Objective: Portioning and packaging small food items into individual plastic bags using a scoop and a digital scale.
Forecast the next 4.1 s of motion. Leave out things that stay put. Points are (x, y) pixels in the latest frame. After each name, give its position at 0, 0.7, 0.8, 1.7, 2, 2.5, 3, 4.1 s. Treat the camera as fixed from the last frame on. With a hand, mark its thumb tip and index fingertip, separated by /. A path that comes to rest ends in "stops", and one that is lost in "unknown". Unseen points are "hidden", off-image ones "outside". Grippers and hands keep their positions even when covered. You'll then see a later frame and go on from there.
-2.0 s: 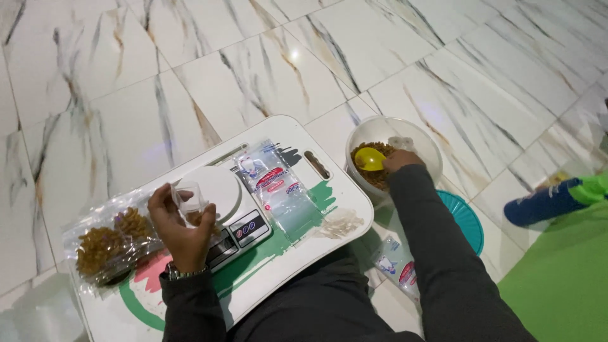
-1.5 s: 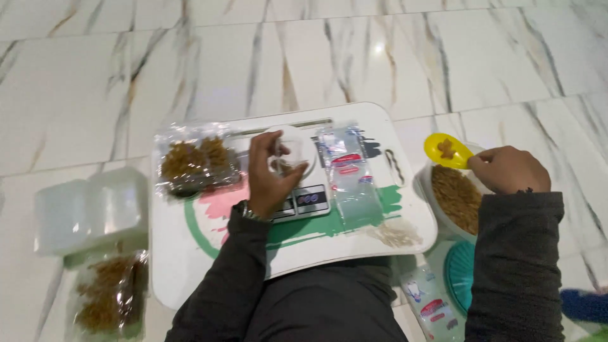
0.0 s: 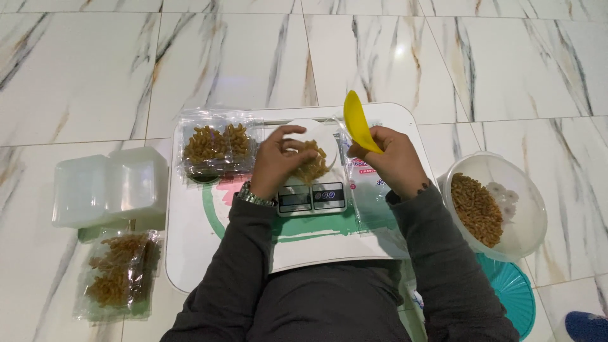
yellow plastic scoop: (357, 122) (376, 122) (401, 123) (493, 173) (488, 176) (458, 186) (446, 183) (480, 167)
small clear plastic bag: (311, 158) (309, 149) (309, 149) (309, 149) (309, 149) (304, 152) (311, 154) (297, 156)
left hand: (318, 155)/(304, 130) (230, 118)/(238, 114) (233, 118)/(240, 116) (248, 125)/(252, 122) (326, 163)/(314, 123) (322, 164)/(311, 125) (326, 158)/(323, 142) (307, 161)/(297, 131)
right hand: (350, 147)/(354, 139) (372, 142)/(376, 137) (391, 138)/(397, 134) (485, 189)/(494, 194) (486, 191)/(486, 197) (468, 200)/(470, 199) (457, 197)/(459, 192) (505, 183)/(504, 177)

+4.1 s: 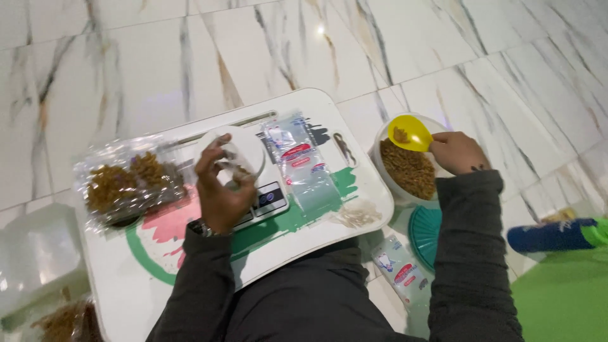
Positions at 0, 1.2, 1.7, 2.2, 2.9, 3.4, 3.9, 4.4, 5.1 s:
yellow plastic scoop: (411, 134) (226, 170) (272, 121) (429, 113) (425, 152) (411, 165) (417, 189) stops
small clear plastic bag: (234, 169) (244, 195) (242, 165) (242, 165) (242, 165) (242, 165) (242, 165) (239, 171) (270, 177)
left hand: (242, 173)/(219, 146) (276, 171)/(223, 137) (143, 186)/(141, 151) (117, 191)/(138, 159) (133, 190)/(152, 165) (140, 192)/(162, 158) (138, 190)/(169, 161) (205, 153)/(194, 144) (261, 172)/(262, 166)
right hand: (436, 144)/(435, 138) (257, 180)/(260, 146) (286, 145)/(289, 138) (436, 134)/(434, 129) (431, 163)/(441, 154) (418, 167)/(417, 166) (414, 134)/(419, 131) (283, 150)/(289, 148) (267, 156)/(265, 161)

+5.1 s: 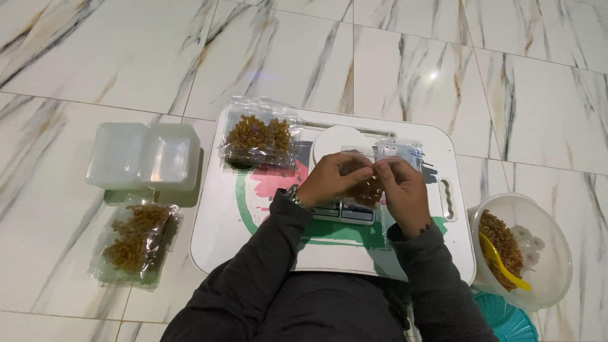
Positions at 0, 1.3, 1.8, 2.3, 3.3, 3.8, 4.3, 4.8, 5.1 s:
small clear plastic bag: (365, 184) (345, 173) (289, 137) (276, 141) (310, 138) stops
small clear plastic bag: hidden hidden hidden hidden hidden hidden hidden (431, 253) (447, 252)
left hand: (369, 176)/(368, 171) (318, 127)/(325, 123) (269, 137)/(250, 121) (255, 122)/(252, 119) (394, 231)/(394, 221) (401, 238)/(402, 228) (399, 233)/(404, 225) (393, 226)/(399, 220) (390, 228)/(390, 228)
right hand: (382, 165)/(374, 168) (356, 176)/(358, 157) (299, 137)/(309, 112) (293, 139)/(289, 128) (421, 242)/(420, 229) (420, 239)/(417, 233) (425, 241)/(422, 239) (452, 267)/(453, 268) (497, 267)/(509, 267)

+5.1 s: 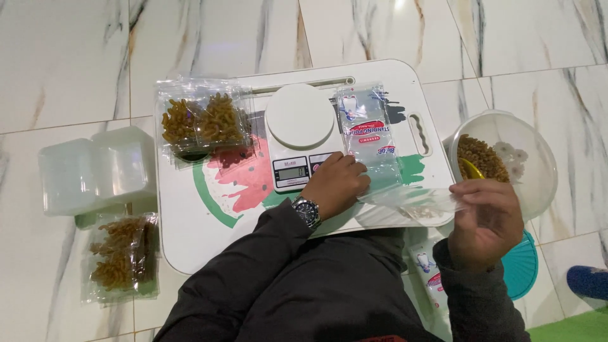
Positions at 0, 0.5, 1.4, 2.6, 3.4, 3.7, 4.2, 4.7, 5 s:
small clear plastic bag: (410, 199) (421, 179) (302, 122) (362, 156) (428, 125) (409, 156) (412, 136) (396, 141) (395, 126)
left hand: (357, 186)/(357, 186) (374, 193)/(380, 184) (299, 173)/(292, 172) (315, 178)/(308, 188) (382, 129)/(374, 82) (400, 164)/(387, 151) (395, 179)/(382, 158) (354, 151)/(360, 150) (352, 111)/(343, 78)
right hand: (462, 203)/(473, 200) (479, 170)/(488, 162) (408, 119)/(408, 102) (408, 129)/(429, 107) (470, 147)/(469, 140) (427, 170)/(430, 156) (402, 171)/(394, 149) (417, 133)/(416, 109) (416, 143)/(411, 127)

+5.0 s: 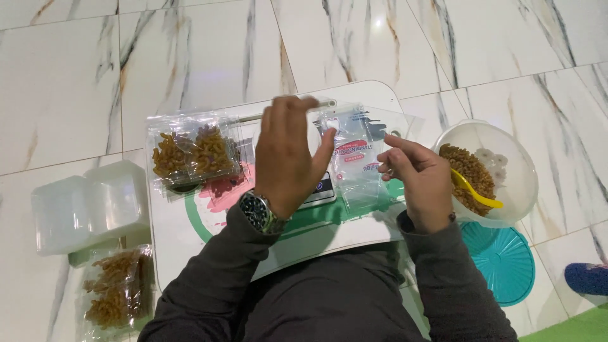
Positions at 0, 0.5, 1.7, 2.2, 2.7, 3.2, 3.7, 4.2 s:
small clear plastic bag: (375, 138) (351, 144) (358, 150) (358, 154) (360, 154) (356, 158) (356, 162) (353, 163)
left hand: (329, 128)/(317, 99) (373, 171)/(361, 164) (362, 164)/(354, 160) (356, 175)/(344, 187) (366, 184)/(351, 194) (351, 160)/(338, 176) (354, 162)/(343, 182) (345, 162)/(333, 172)
right hand: (395, 152)/(390, 138) (361, 181)/(353, 169) (359, 167)/(366, 184) (365, 178)/(366, 199) (371, 185)/(373, 200) (367, 169)/(376, 163) (354, 182)/(361, 171) (366, 172)/(358, 171)

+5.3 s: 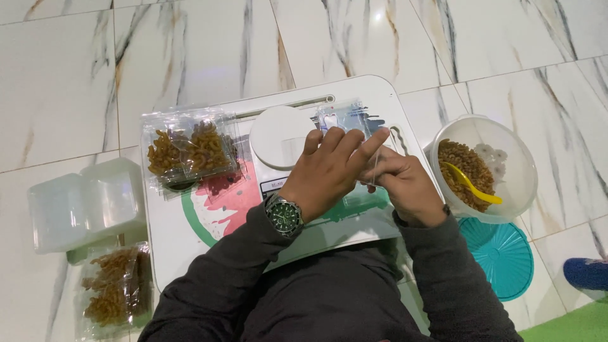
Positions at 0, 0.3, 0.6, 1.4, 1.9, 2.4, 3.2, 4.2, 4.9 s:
yellow plastic scoop: (466, 183) (466, 183) (466, 183) (466, 183) (466, 175) (457, 167) (439, 171) (469, 150) (318, 137)
small clear plastic bag: (365, 176) (369, 171) (369, 164) (357, 160) (349, 163) (298, 171) (285, 173) (298, 160) (296, 163)
left hand: (363, 162)/(380, 124) (364, 157)/(378, 133) (355, 147)/(372, 132) (377, 185)/(360, 128) (361, 171)/(359, 152) (287, 148)/(308, 147) (279, 152)/(307, 141) (317, 176)/(301, 136) (318, 166)/(287, 132)
right hand: (369, 178)/(364, 182) (356, 179)/(359, 160) (355, 179)/(363, 142) (376, 175)/(375, 167) (464, 181)/(475, 174) (475, 187)/(474, 188) (458, 174)/(464, 193) (498, 161)/(502, 175) (349, 139)/(355, 147)

